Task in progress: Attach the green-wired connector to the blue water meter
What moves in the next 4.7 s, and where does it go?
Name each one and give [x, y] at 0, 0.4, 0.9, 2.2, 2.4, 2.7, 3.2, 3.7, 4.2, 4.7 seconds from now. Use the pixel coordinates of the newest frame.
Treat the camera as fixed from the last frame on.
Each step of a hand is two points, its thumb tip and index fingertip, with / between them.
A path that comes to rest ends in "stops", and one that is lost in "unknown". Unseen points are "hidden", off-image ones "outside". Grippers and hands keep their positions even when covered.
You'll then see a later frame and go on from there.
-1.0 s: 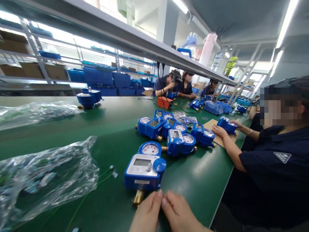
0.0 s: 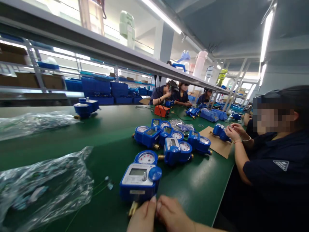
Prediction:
blue water meter: [141, 179] [141, 179] [142, 179] [147, 174] stops
green-wired seal connector: [157, 204] [154, 203] [152, 200] stops
green-wired seal connector: outside outside outside outside [136, 230] [190, 227] outside [158, 189] [150, 194] [149, 194]
right hand: [157, 206]/[158, 215] [159, 198]/[161, 207] [170, 202]/[168, 200] outside outside [191, 227]/[189, 229] [156, 219]/[151, 223] [156, 196]/[154, 198] [149, 199]/[146, 203] [147, 199]/[145, 203]

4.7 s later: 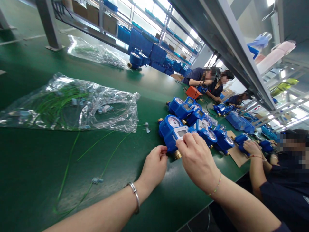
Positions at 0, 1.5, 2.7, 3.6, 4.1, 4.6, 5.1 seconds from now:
green-wired seal connector: [176, 147] [176, 153] [186, 159] [186, 162] stops
left hand: [166, 155]/[169, 150] [156, 162]/[165, 158] [180, 152]/[182, 157] [181, 162]/[172, 158] stops
right hand: [183, 148]/[179, 150] [186, 161]/[178, 149] [188, 161]/[185, 155] [193, 159]/[186, 159] [193, 159]/[186, 159] stops

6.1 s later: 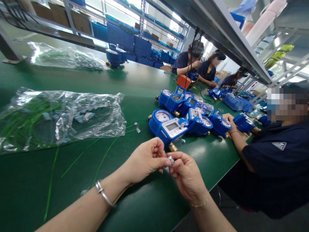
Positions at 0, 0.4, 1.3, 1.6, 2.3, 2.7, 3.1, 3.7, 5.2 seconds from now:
green-wired seal connector: [171, 160] [169, 156] [169, 153] [169, 152] [166, 151] [169, 153] [160, 162] [165, 166] [172, 162]
left hand: [173, 162]/[163, 154] [172, 158]/[172, 156] [170, 151]/[172, 156] [169, 150]/[171, 154] [167, 149]/[167, 155] [169, 151]/[170, 151] [165, 155]/[159, 171] [166, 157]/[162, 175] [173, 154]/[172, 166]
right hand: [177, 161]/[170, 157] [170, 163]/[175, 153] [170, 158]/[167, 160] [169, 158]/[166, 157] [169, 153]/[165, 164] [170, 158]/[165, 160] [169, 159]/[178, 142] [175, 162]/[174, 151] [179, 151]/[175, 139]

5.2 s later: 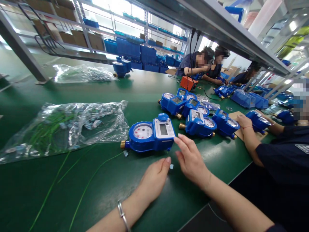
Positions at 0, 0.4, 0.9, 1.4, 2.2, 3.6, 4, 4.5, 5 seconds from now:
blue water meter: [151, 136] [151, 130] stops
green-wired seal connector: [171, 166] [166, 153] [165, 152] [166, 149] [168, 149] [165, 147] [164, 148] [164, 145] [164, 144]
left hand: [171, 158]/[171, 171] [165, 145]/[162, 157] [167, 145]/[165, 156] [167, 144]/[167, 156] [170, 146]/[169, 157] [166, 141]/[165, 153] [167, 142]/[166, 152] [166, 141]/[165, 151] [159, 135]/[160, 154]
right hand: [178, 155]/[172, 143] [173, 137]/[172, 124] [169, 157]/[169, 155] [168, 154]/[170, 157] [169, 155]/[170, 156] [165, 150]/[165, 153] [166, 150]/[163, 151] [166, 145]/[165, 153] [177, 136]/[172, 148]

